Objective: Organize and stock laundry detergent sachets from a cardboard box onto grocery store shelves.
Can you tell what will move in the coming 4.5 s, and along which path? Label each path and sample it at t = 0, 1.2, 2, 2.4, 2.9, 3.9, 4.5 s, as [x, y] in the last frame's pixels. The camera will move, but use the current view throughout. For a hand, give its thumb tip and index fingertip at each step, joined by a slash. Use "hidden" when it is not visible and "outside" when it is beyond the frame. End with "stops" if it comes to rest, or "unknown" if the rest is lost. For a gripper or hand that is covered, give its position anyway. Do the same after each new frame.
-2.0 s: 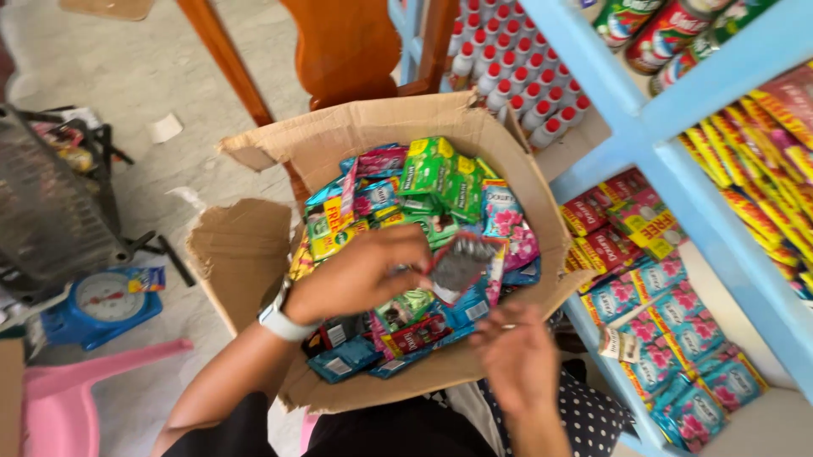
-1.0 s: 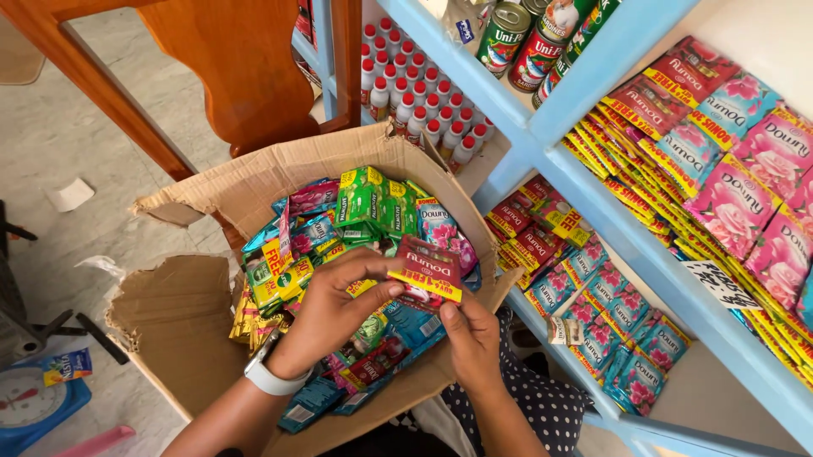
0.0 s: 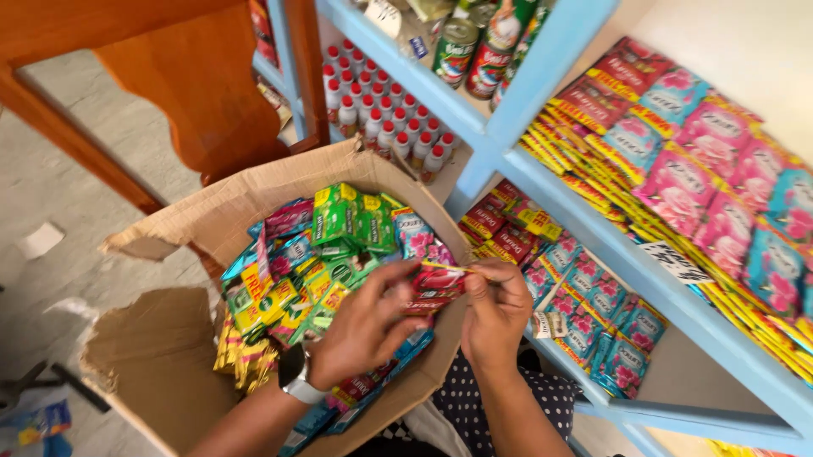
dark red Downy sachet strip: [434, 287] outside outside outside stops
left hand: [419, 320]/[416, 278] outside outside [746, 279]/[790, 231] [346, 288]/[360, 262] [290, 386]/[288, 375] [286, 375]/[307, 358]
right hand: [469, 279]/[478, 274] outside outside outside [379, 318]/[359, 294] [351, 338]/[334, 324] [364, 318]/[361, 308]

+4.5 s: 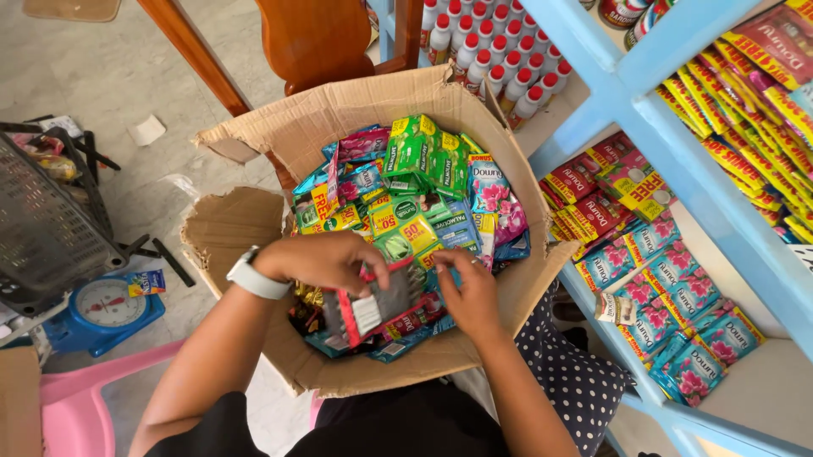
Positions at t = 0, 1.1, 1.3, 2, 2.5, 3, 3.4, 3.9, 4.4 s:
red Downy sachet strip: [375, 305] [456, 251] [483, 229] outside outside outside outside outside outside
left hand: [363, 302]/[383, 290] [448, 244]/[447, 232] [457, 269]/[460, 245] outside outside outside outside outside outside
right hand: [439, 266]/[438, 256] [459, 276]/[471, 236] [487, 263]/[506, 235] outside outside outside outside outside outside

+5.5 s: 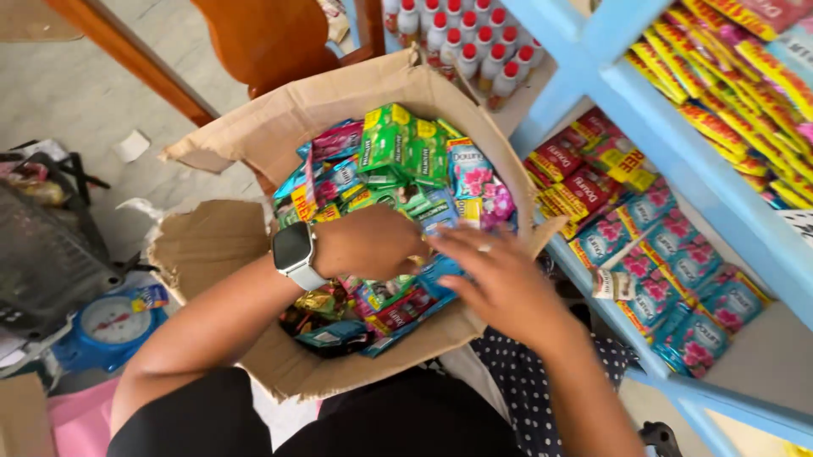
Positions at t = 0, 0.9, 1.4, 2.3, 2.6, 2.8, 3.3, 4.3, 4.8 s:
single red Downy sachet: [401, 311] [403, 248] [402, 258] stops
pink Downy sachet strip: [333, 142] [333, 142] [333, 142] [333, 142] [333, 142] [333, 142] [347, 188] [405, 277] [432, 253]
left hand: [414, 272]/[415, 261] [402, 233]/[402, 218] [340, 326]/[358, 308] [320, 331]/[322, 313] [316, 328]/[309, 312] [332, 234]/[318, 222] [359, 250]/[381, 202] [400, 247]/[391, 190] [431, 235]/[441, 178]
right hand: [445, 284]/[434, 242] [415, 260]/[418, 244] [418, 248]/[418, 223] [442, 230]/[441, 216] [440, 232]/[439, 221] [446, 232]/[445, 222] [426, 252]/[419, 237] [451, 297]/[433, 259] [448, 283]/[448, 274]

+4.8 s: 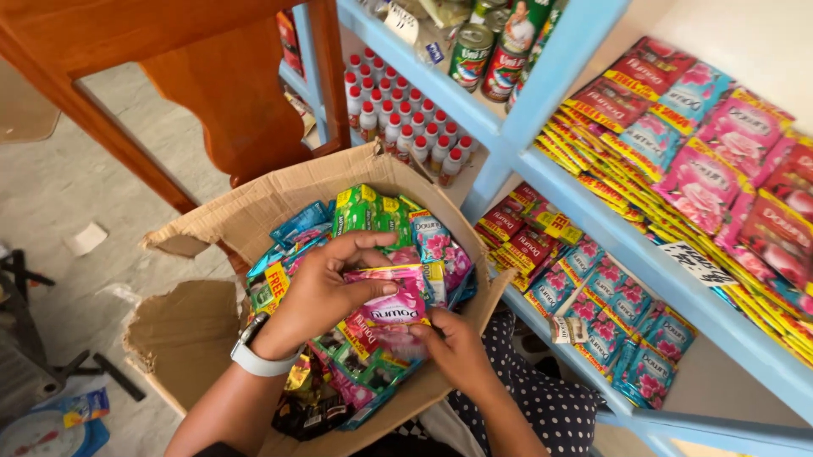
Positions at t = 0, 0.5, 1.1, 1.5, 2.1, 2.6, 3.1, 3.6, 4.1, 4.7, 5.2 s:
pink Downy sachet strip: [391, 302] [467, 293] outside [746, 122] [691, 136] [691, 146] [667, 123] stops
left hand: [391, 288]/[394, 239] [468, 285]/[473, 217] [715, 238]/[757, 196] [715, 95]/[746, 70] [655, 113]/[675, 101] [700, 124]/[707, 102] [702, 125]/[710, 91] [441, 256]/[468, 229] [312, 242]/[311, 222] [301, 261]/[311, 241] [353, 206]/[335, 195]
right hand: [413, 334]/[412, 326] [457, 299]/[467, 280] outside [778, 195]/[798, 164] [690, 179]/[705, 156] [644, 186]/[691, 157] [653, 189]/[712, 151] [474, 257]/[496, 204] [364, 333]/[355, 300] [369, 321]/[369, 298] [375, 315]/[376, 297]

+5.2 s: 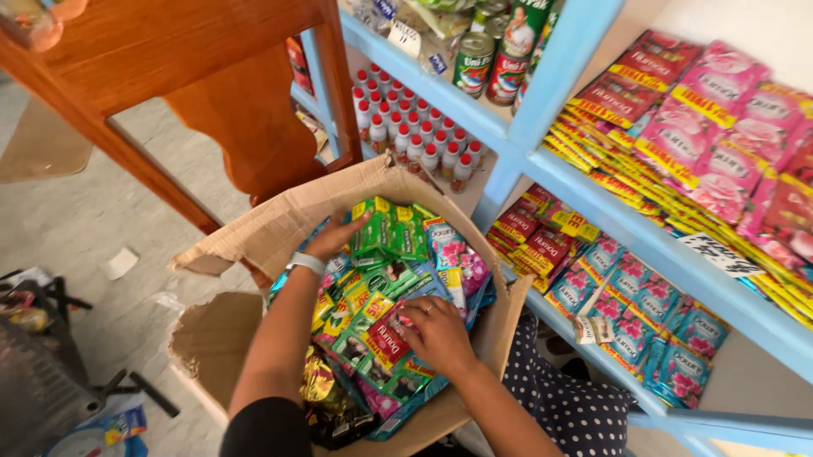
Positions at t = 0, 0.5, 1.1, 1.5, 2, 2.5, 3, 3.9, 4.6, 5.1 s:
green Palmolive sachet bundle: [387, 231] [363, 396] stops
blue Downy sachet strip: hidden [368, 240] [375, 243] [409, 267] [417, 291] [464, 267] [548, 278] [691, 64] [658, 87] [645, 87]
left hand: [372, 218]/[354, 208] [344, 377]/[395, 341] [366, 256]/[356, 240] [378, 290]/[385, 279] [395, 278]/[404, 266] [441, 293]/[456, 257] [494, 311]/[504, 259] [620, 129]/[630, 112] [622, 128]/[622, 116] [600, 144]/[601, 103]
right hand: [402, 330]/[401, 312] [432, 293]/[432, 281] [441, 291]/[440, 282] [442, 290]/[440, 283] [413, 314]/[413, 329] [438, 301]/[408, 291] [546, 278]/[537, 258] [737, 46]/outside [641, 79]/[674, 56] [686, 49]/[706, 16]

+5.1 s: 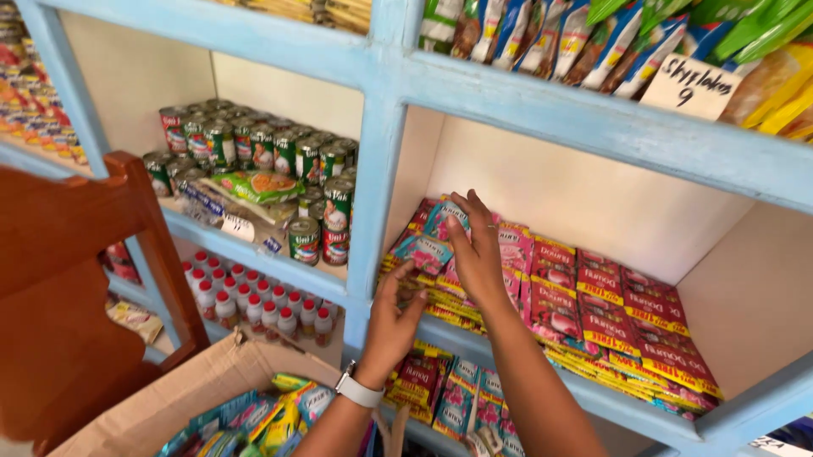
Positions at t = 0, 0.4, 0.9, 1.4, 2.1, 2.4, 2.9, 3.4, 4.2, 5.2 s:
red Downy sachet strip: hidden hidden hidden hidden [193, 454] [274, 439] outside [300, 435] [535, 307] [530, 267]
left hand: [423, 291]/[413, 262] [422, 293]/[432, 275] [426, 290]/[440, 279] [238, 431]/[246, 416] outside/[176, 455] outside/[243, 426] outside/[270, 446] [262, 452]/[266, 441] [519, 288]/[508, 242] [551, 291]/[548, 263]
right hand: [449, 222]/[454, 200] [436, 341]/[435, 305] [499, 380]/[489, 357] outside outside outside/[333, 445] outside/[335, 455] outside [538, 397]/[539, 380] [527, 363]/[546, 317]

